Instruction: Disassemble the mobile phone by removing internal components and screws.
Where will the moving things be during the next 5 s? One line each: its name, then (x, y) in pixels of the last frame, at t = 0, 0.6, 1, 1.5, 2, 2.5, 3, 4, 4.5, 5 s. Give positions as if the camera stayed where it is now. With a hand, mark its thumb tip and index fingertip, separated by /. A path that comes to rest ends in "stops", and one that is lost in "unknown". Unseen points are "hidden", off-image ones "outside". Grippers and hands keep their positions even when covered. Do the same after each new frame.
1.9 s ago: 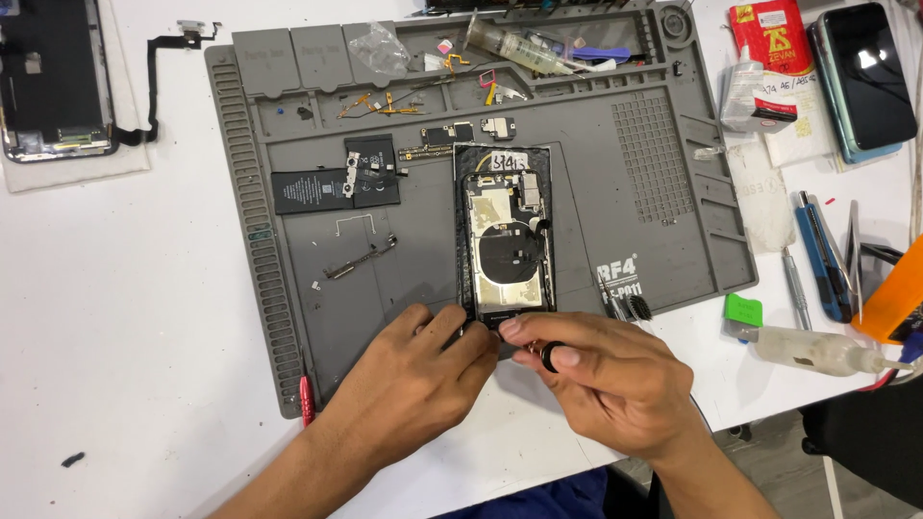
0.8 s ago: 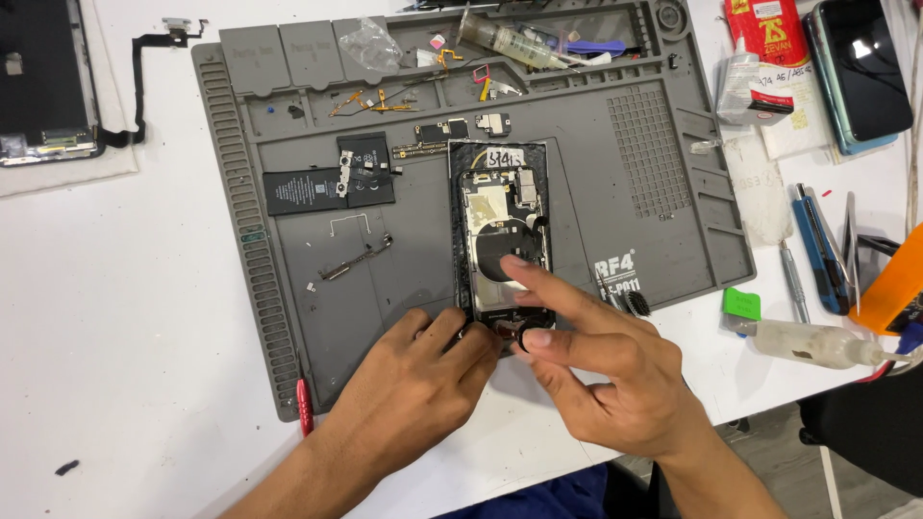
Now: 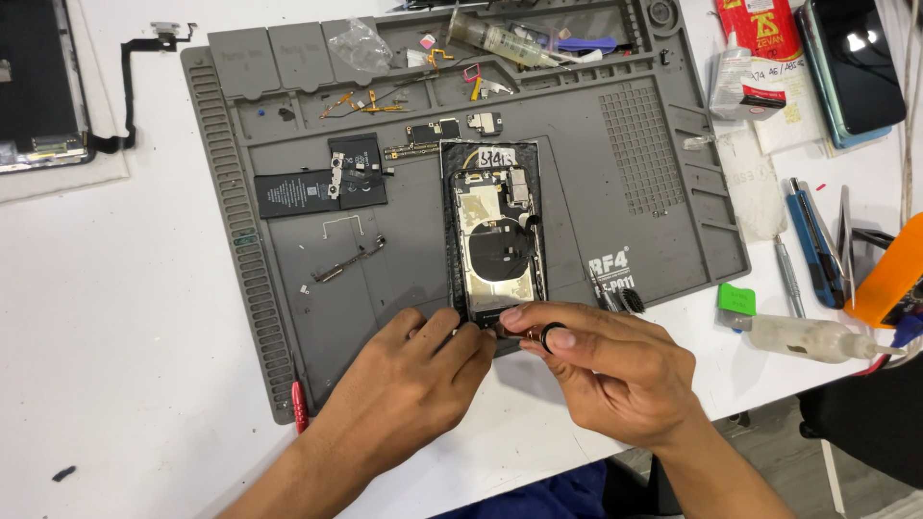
copper screwdriver with black cap: (539, 336) (521, 352) (514, 357) (521, 359) (624, 313) (543, 334) (542, 334) (565, 332) (641, 291) (688, 321)
left hand: (462, 338)/(478, 338) (444, 332)/(464, 345) (478, 334)/(468, 327) (476, 333)/(457, 344) (454, 332)/(460, 348) (451, 338)/(465, 346) (449, 338)/(464, 350) (475, 351)/(467, 328) (477, 357)/(480, 333) (503, 378)/(503, 329)
right hand: (530, 343)/(556, 336) (524, 358)/(533, 360) (531, 348)/(516, 360) (525, 351)/(527, 361) (598, 332)/(667, 286) (506, 352)/(517, 312) (504, 355)/(516, 317) (533, 337)/(533, 312) (632, 308)/(640, 259) (684, 327)/(683, 290)

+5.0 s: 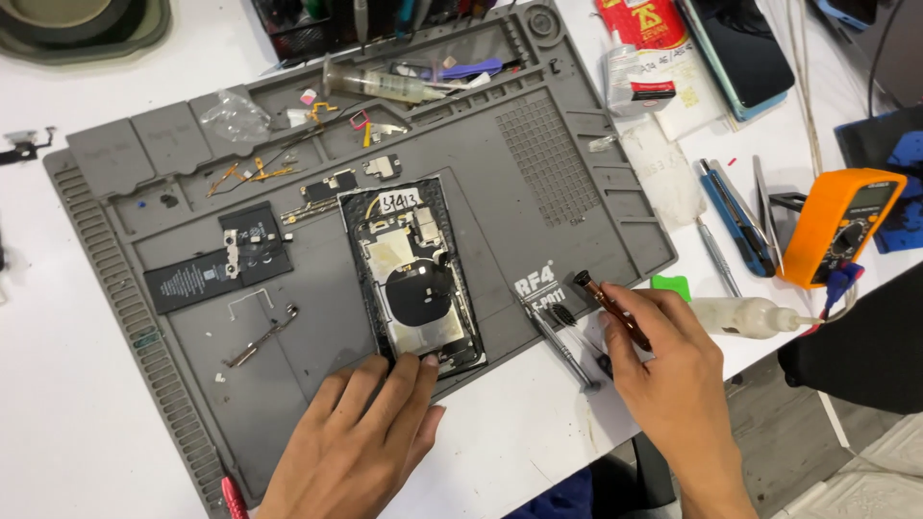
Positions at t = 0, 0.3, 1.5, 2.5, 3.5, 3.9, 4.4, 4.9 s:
small black and silver phone speaker module: (382, 167) (382, 167) (382, 167) (382, 167) (382, 167) (382, 167) (374, 173) (422, 442)
left hand: (440, 410)/(429, 361) (443, 408)/(431, 361) (417, 400)/(416, 384) (407, 401)/(409, 378) (408, 403)/(410, 365) (403, 406)/(408, 371) (401, 406)/(407, 368) (412, 441)/(399, 394)
right hand: (612, 321)/(604, 284) (612, 323)/(608, 284) (693, 411)/(699, 353) (494, 411)/(498, 402) (455, 349)/(463, 352) (495, 172)/(499, 136) (375, 178)/(385, 169) (433, 442)/(445, 421)

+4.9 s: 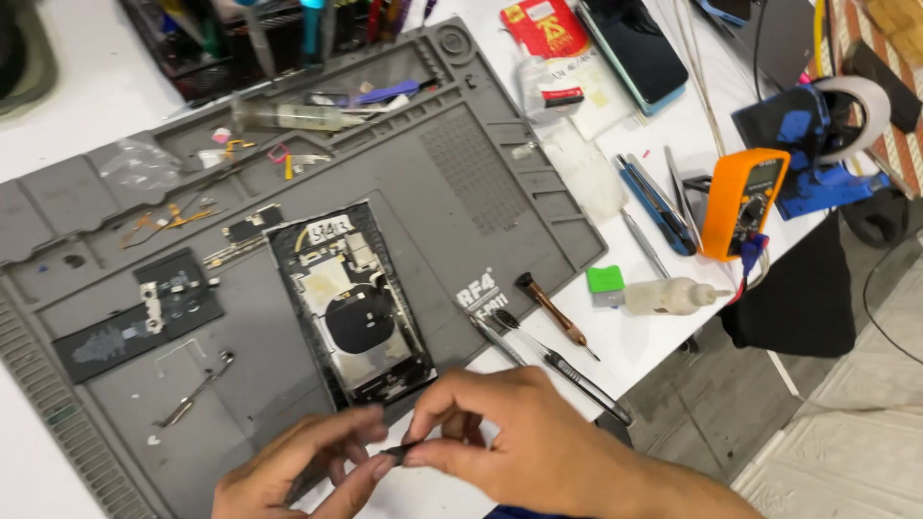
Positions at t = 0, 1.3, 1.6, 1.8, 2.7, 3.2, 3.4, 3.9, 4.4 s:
small black and silver phone speaker module: (399, 453) (396, 408) (381, 398) (435, 442) (434, 364) (429, 373) stops
left hand: (391, 454)/(373, 410) (387, 405)/(384, 394) (370, 411)/(369, 396) (417, 441)/(418, 432) (411, 443)/(392, 396) (411, 444)/(394, 399) (406, 436)/(395, 409) stops
right hand: (409, 450)/(418, 428) (786, 202)/(803, 200) (644, 451)/(642, 434) (467, 455)/(464, 409) (449, 357)/(443, 354) (440, 365)/(432, 362) (441, 364)/(430, 365) (443, 364)/(428, 362) (434, 378)/(428, 360)

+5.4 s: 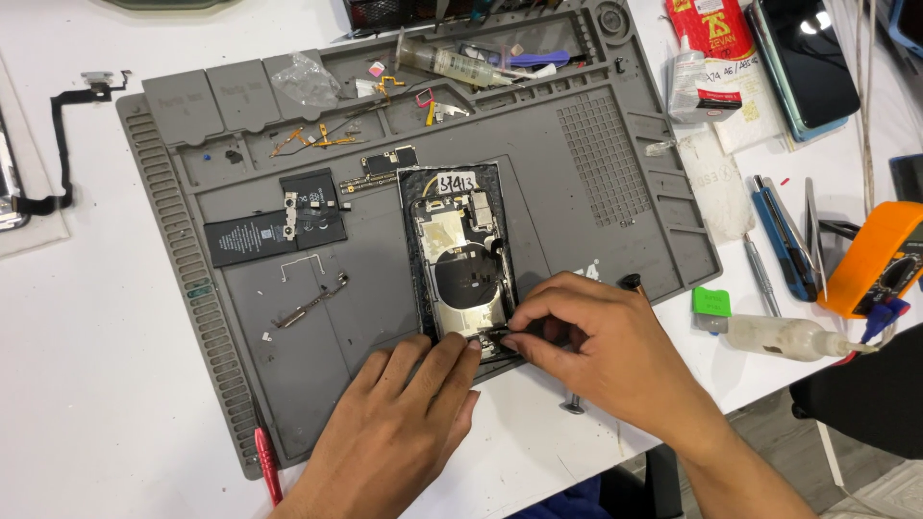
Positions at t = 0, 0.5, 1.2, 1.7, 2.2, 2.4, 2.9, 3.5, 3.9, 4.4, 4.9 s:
left hand: (473, 394)/(473, 345) (468, 390)/(475, 340) (470, 393)/(471, 354) (474, 388)/(473, 346) (470, 388)/(475, 347) (470, 388)/(474, 347) (471, 388)/(476, 348) (443, 372)/(471, 347) (452, 370)/(470, 341) (460, 377)/(472, 347) (459, 374)/(477, 347)
right hand: (509, 342)/(514, 330) (518, 330)/(503, 323) (507, 328)/(495, 323) (509, 335)/(497, 318) (507, 334)/(498, 314) (504, 333)/(498, 316) (508, 335)/(504, 317) (509, 365)/(504, 327) (506, 359)/(504, 328) (522, 359)/(513, 348) (513, 358)/(512, 351)

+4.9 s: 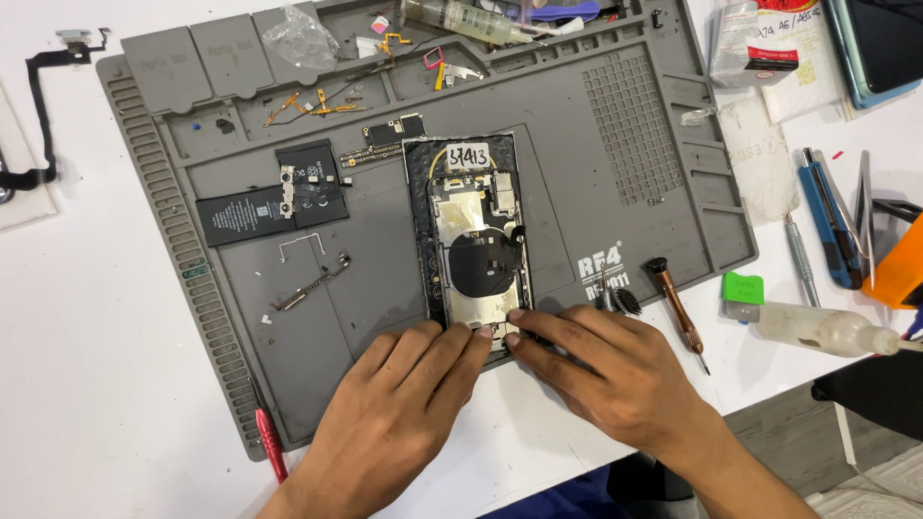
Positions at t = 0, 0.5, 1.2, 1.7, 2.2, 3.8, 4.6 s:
small black and silver phone speaker module: (502, 334) (505, 334) (513, 334) (516, 333) (533, 315) (571, 277) (571, 277)
clear squeeze bottle with nozzle: (818, 327) (818, 327) (818, 327) (818, 327) (818, 327) (818, 327) (900, 342)
left hand: (460, 365)/(481, 335) (459, 365)/(475, 339) (459, 367)/(492, 331) (479, 370)/(486, 321) (474, 366)/(485, 323) (469, 358)/(474, 342) (477, 368)/(480, 347)
right hand: (520, 348)/(518, 341) (512, 352)/(518, 317) (516, 358)/(516, 314) (515, 355)/(515, 321) (546, 330)/(545, 308) outside (871, 363)/(906, 321)

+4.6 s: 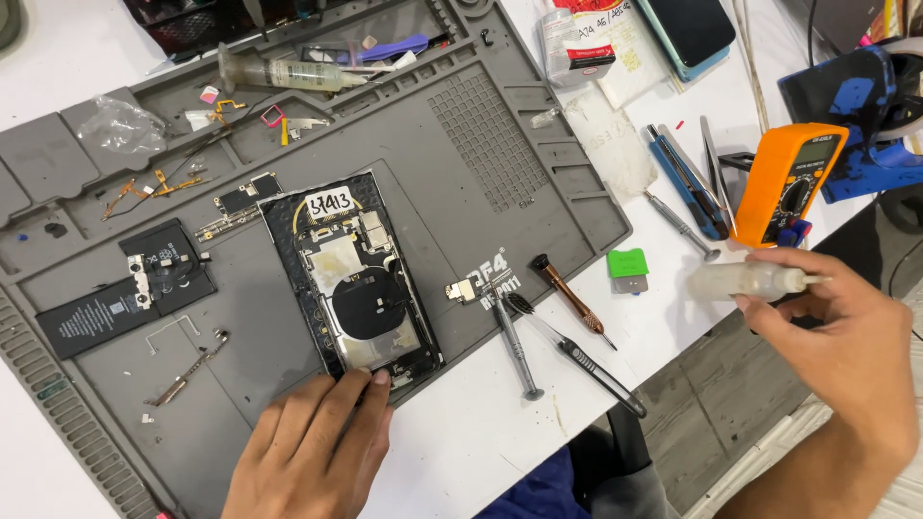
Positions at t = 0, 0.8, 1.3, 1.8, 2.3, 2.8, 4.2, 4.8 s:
copper screwdriver with black cap: (571, 297) (569, 297) (609, 155) (595, 156) (609, 171) (500, 365) (462, 418) (419, 400)
left hand: (385, 400)/(380, 380) (375, 417)/(377, 384) (378, 404)/(369, 383) (382, 403)/(371, 385) (386, 409)/(378, 398) (396, 414)/(401, 391) (387, 409)/(379, 408) (395, 404)/(369, 376)
right hand: (743, 301)/(759, 257) (564, 301)/(566, 274) (619, 151)/(681, 94) (598, 153)/(653, 100) (622, 168)/(686, 112) (534, 366)/(605, 303) (503, 413)/(566, 376) (460, 377)/(490, 361)

